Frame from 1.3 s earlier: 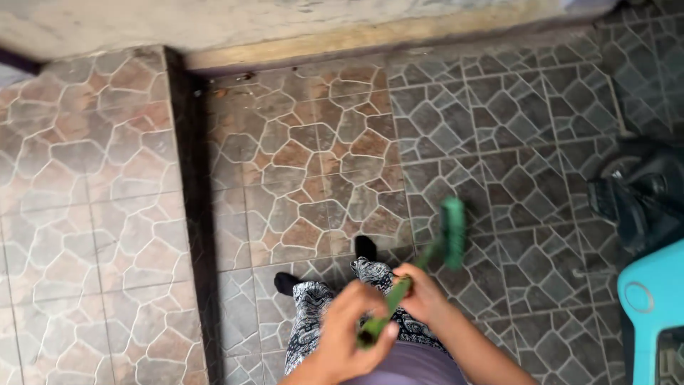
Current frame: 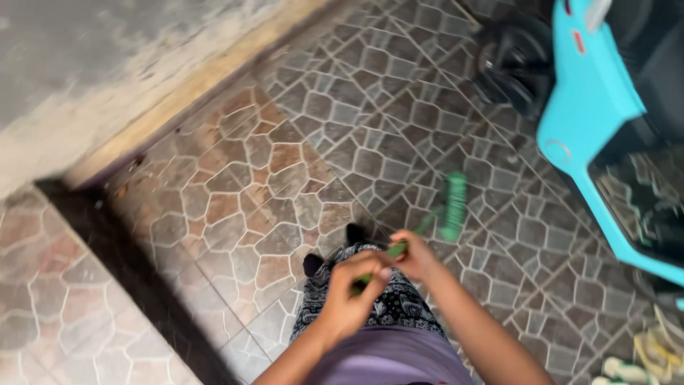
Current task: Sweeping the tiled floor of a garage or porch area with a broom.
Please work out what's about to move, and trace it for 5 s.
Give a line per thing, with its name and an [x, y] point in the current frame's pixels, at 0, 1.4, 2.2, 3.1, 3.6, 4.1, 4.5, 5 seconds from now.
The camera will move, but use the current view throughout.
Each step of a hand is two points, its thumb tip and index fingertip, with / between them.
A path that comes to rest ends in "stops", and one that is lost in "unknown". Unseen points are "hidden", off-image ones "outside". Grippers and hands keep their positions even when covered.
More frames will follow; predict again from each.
green broom: [423, 227] [493, 111] [338, 26] outside outside outside outside outside
left hand: [384, 275]/[373, 281] [497, 95]/[487, 109] outside/[418, 2] outside outside outside outside outside
right hand: [396, 236]/[399, 239] [457, 133]/[454, 141] [331, 76]/[332, 84] [388, 21]/[393, 21] [306, 27]/[314, 25] [382, 1]/[386, 4] [322, 43]/[324, 40] [300, 20]/[303, 23]

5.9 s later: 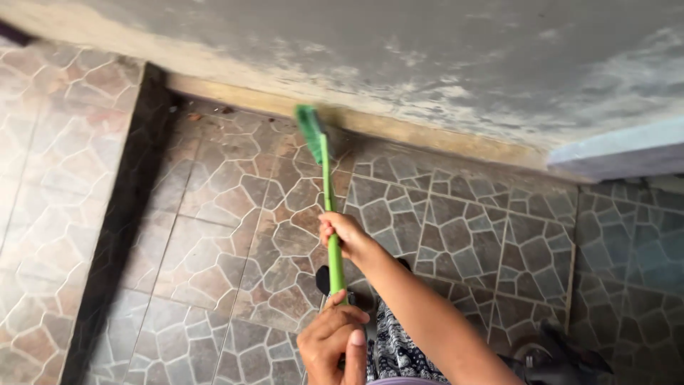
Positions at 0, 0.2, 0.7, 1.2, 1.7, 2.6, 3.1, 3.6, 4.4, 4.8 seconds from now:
green broom: [328, 200] [311, 204] [497, 225] [508, 204] [427, 199] [363, 183] [132, 153] [219, 188] [227, 167] [248, 193]
left hand: [357, 326]/[360, 334] [302, 349]/[312, 362] [400, 265]/[397, 291] [444, 250]/[452, 265] [513, 354]/[488, 352] [258, 247]/[269, 265] [20, 255]/[49, 273] [54, 284]/[83, 288] [220, 235]/[201, 231] [210, 310]/[210, 307]
right hand: [319, 215]/[328, 222] [303, 218]/[310, 221] [470, 220]/[471, 227] [471, 211]/[474, 215] [409, 217]/[417, 222] [358, 193]/[361, 196] [180, 173]/[180, 176] [264, 199]/[266, 204] [258, 185]/[262, 189] [281, 212]/[277, 216]

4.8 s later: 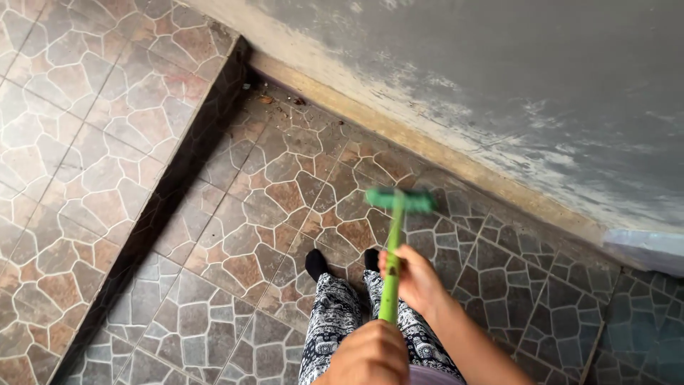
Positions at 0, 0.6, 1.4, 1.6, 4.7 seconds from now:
green broom: [394, 237] [379, 228] [390, 249] [367, 235] [260, 284]
left hand: outside/[402, 380] [282, 279]/[287, 302] [281, 288]/[281, 310] [270, 275]/[273, 291] outside
right hand: [395, 251]/[387, 252] [359, 240]/[362, 242] [374, 256]/[375, 258] [358, 241]/[362, 244] [274, 287]/[269, 298]

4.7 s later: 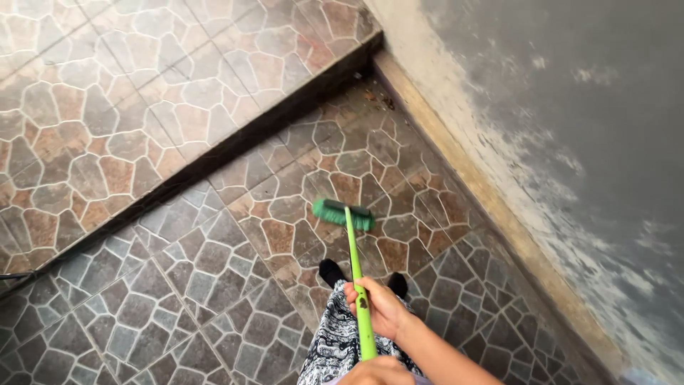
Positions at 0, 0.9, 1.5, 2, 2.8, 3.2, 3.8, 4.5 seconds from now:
green broom: [356, 269] [236, 276] [282, 139] [255, 89] [310, 21] [297, 42] [360, 66] [393, 152]
left hand: outside [256, 380]/outside [241, 187]/[248, 220] [149, 101]/[147, 142] outside/[202, 39] [222, 20]/[211, 45] outside/[291, 3] [308, 109]/[293, 120]
right hand: [357, 277]/[347, 284] [241, 286]/[238, 293] [291, 164]/[287, 173] [254, 132]/[251, 138] [303, 68]/[301, 72] [293, 84]/[289, 88] [360, 111]/[357, 118] [371, 168]/[364, 168]

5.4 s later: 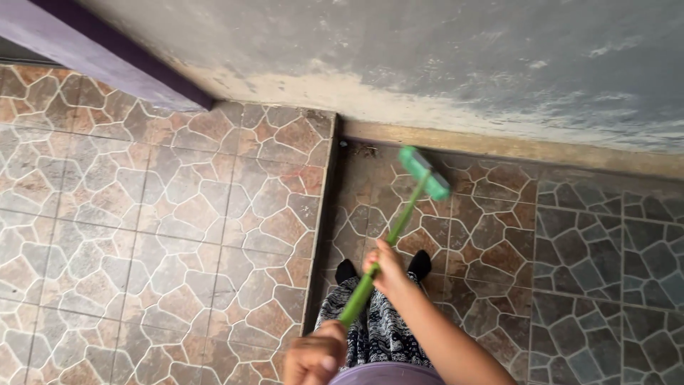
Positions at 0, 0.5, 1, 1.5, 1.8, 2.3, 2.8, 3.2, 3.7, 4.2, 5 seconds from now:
green broom: [397, 230] [432, 226] [365, 219] [347, 277] [342, 223] [345, 241] [356, 275] [351, 262] [278, 317] outside outside
left hand: [332, 362]/[321, 372] [387, 293]/[385, 307] [305, 331]/[305, 354] [357, 374]/outside [347, 348]/[329, 351] [377, 377]/[344, 373] outside outside unknown
right hand: [377, 241]/[375, 245] [410, 239]/[413, 227] [352, 226]/[349, 233] [339, 288]/[341, 291] [338, 233]/[346, 239] [342, 250]/[347, 254] [352, 276]/[355, 293] [358, 263]/[363, 272] [276, 312]/[271, 326] outside [197, 342]/[196, 356]

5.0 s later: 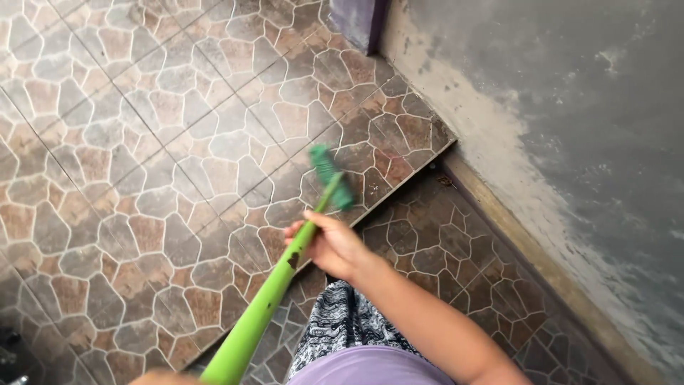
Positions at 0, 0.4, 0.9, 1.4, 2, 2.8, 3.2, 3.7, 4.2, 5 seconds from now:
green broom: [308, 228] [380, 137] [440, 225] [491, 303] [563, 317] [524, 238] [546, 296] [535, 331] [571, 284] [562, 377]
left hand: [289, 341]/[248, 353] [408, 160]/[344, 176] [588, 154]/[523, 155] outside outside [562, 352]/[521, 322] outside [563, 335]/[572, 327] outside outside
right hand: [309, 210]/[301, 219] [367, 130]/[356, 129] [468, 129]/[460, 133] [458, 279]/[451, 285] [517, 283]/[509, 288] [480, 224]/[477, 228] [506, 283]/[496, 283] [494, 312]/[490, 309] [503, 261]/[492, 259] [492, 325]/[487, 320]

